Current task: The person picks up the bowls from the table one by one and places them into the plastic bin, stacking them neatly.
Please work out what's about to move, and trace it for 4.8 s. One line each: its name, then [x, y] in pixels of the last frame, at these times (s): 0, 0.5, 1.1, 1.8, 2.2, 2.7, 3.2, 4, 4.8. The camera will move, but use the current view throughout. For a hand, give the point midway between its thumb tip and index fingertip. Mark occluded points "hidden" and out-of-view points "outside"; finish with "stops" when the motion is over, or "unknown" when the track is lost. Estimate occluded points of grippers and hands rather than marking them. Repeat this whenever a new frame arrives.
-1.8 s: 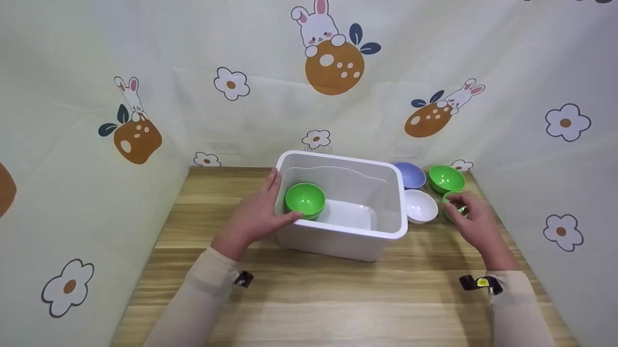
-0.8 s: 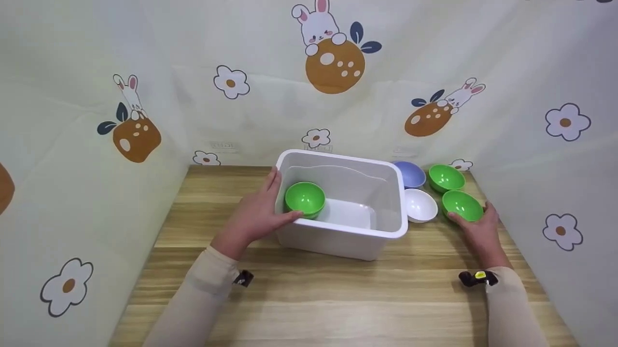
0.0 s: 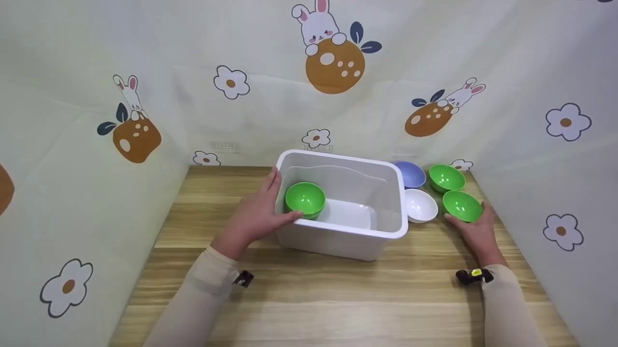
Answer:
green plastic bowl: [462, 206] [462, 206] [462, 205] [466, 202] [462, 196] [456, 188] [444, 180] [428, 170] [387, 170]
right hand: [463, 210] [461, 209] [461, 208] [464, 205] [462, 200] [455, 191] [443, 182] [428, 173] [388, 174]

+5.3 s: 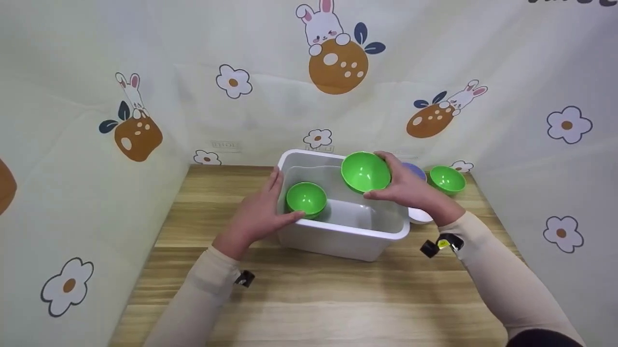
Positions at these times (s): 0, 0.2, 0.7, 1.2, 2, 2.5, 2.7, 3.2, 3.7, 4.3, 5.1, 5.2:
green plastic bowl: [366, 173] [359, 173] [344, 171] [331, 169] [312, 177] [306, 183] [305, 187] [305, 192] [304, 195] stops
right hand: [365, 178] [359, 177] [344, 176] [332, 174] [312, 180] [306, 186] [305, 189] [306, 195] [306, 198] [305, 200] [308, 203] [309, 204]

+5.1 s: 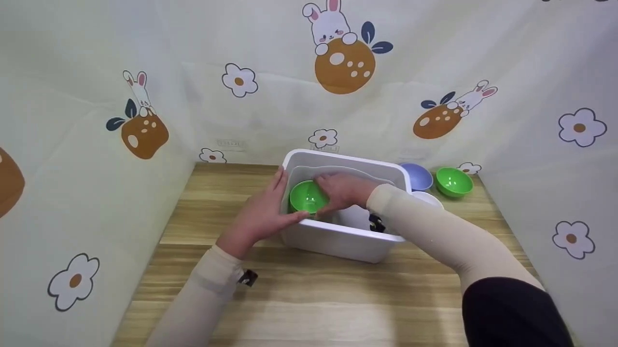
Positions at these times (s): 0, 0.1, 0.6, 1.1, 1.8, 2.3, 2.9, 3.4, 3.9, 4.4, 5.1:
right hand: [312, 203] [313, 204] [323, 182] [351, 173] [399, 183] [420, 192] [423, 197] [425, 202] [427, 210] [418, 210] [420, 211]

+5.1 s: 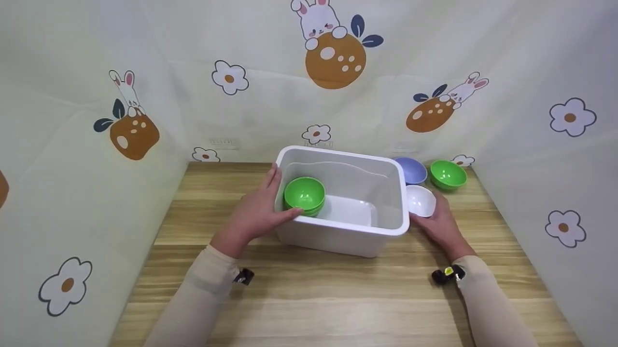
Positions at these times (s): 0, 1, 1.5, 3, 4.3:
white plastic bowl: [418, 200] [423, 199] [424, 193] [434, 171] [408, 165]
right hand: [415, 204] [416, 202] [420, 197] [431, 175] [405, 170]

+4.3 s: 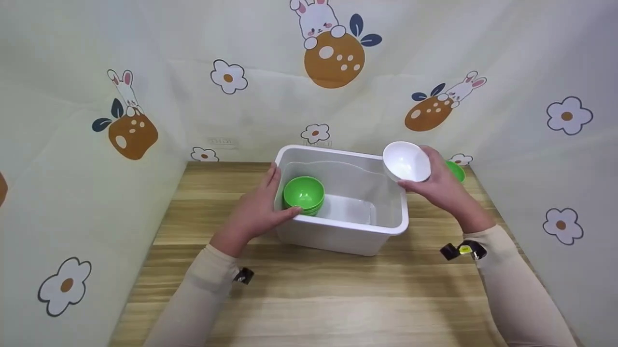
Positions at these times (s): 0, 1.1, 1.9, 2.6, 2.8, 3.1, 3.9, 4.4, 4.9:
white plastic bowl: [407, 163] [374, 164] [350, 163] [331, 161] [326, 161] [320, 164] [306, 176] [302, 181] [301, 188]
right hand: [403, 168] [372, 169] [350, 168] [330, 166] [326, 166] [319, 168] [305, 180] [302, 185] [304, 193]

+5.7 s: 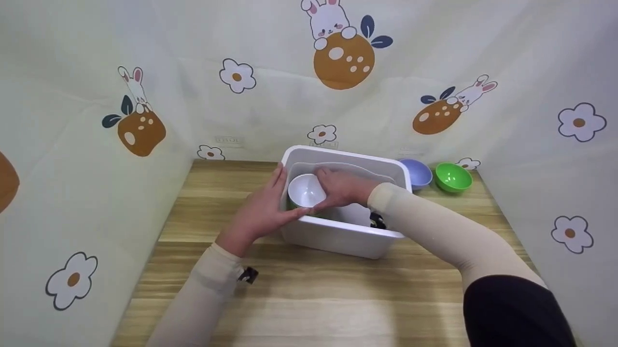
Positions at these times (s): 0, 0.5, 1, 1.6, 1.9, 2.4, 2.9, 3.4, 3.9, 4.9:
right hand: [309, 197] [310, 197] [325, 179] [363, 174] [388, 178] [417, 186] [423, 192] [433, 192] [456, 187] [453, 181]

